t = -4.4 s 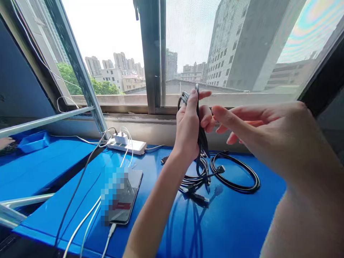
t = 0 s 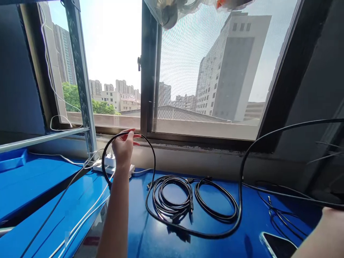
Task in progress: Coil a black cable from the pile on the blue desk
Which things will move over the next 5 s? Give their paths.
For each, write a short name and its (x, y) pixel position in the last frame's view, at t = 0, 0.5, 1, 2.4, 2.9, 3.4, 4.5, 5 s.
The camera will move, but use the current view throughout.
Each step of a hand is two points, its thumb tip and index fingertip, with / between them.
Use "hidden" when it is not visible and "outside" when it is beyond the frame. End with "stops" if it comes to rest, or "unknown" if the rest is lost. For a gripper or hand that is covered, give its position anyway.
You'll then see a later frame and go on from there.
black cable: (215, 236) (217, 233) (206, 181) (212, 146) (209, 145) (209, 132) (182, 142) (209, 147)
left hand: (130, 130)/(138, 131) (166, 141)/(176, 157) (165, 134)/(157, 144) (195, 146)/(190, 153) (197, 149)/(188, 116) (184, 133)/(179, 155) (158, 130)/(153, 148) (181, 145)/(184, 156)

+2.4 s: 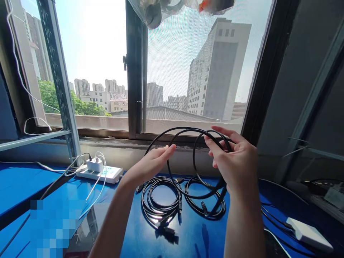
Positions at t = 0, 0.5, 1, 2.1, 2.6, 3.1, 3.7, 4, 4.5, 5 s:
black cable: (195, 147) (190, 146) (191, 133) (166, 143) (191, 148) (197, 138) (174, 140) (173, 147) (175, 153) (182, 149)
left hand: (178, 147)/(175, 154) (177, 151)/(170, 117) (167, 135)/(162, 157) (143, 132)/(137, 151) (167, 146)/(170, 158) (193, 159)/(194, 167) (153, 136)/(156, 136) (161, 144)/(161, 143) (162, 138)/(160, 153) (169, 134)/(169, 139)
right hand: (203, 135)/(208, 127) (190, 144)/(195, 126) unknown

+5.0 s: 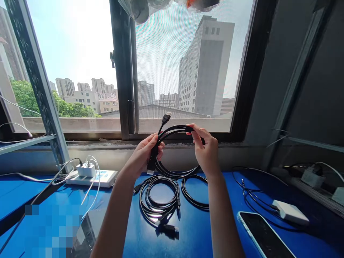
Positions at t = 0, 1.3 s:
black cable: (177, 147) (163, 149)
left hand: (164, 133)/(164, 138) (155, 130)/(144, 154)
right hand: (192, 130)/(183, 126) (168, 132)/(169, 157)

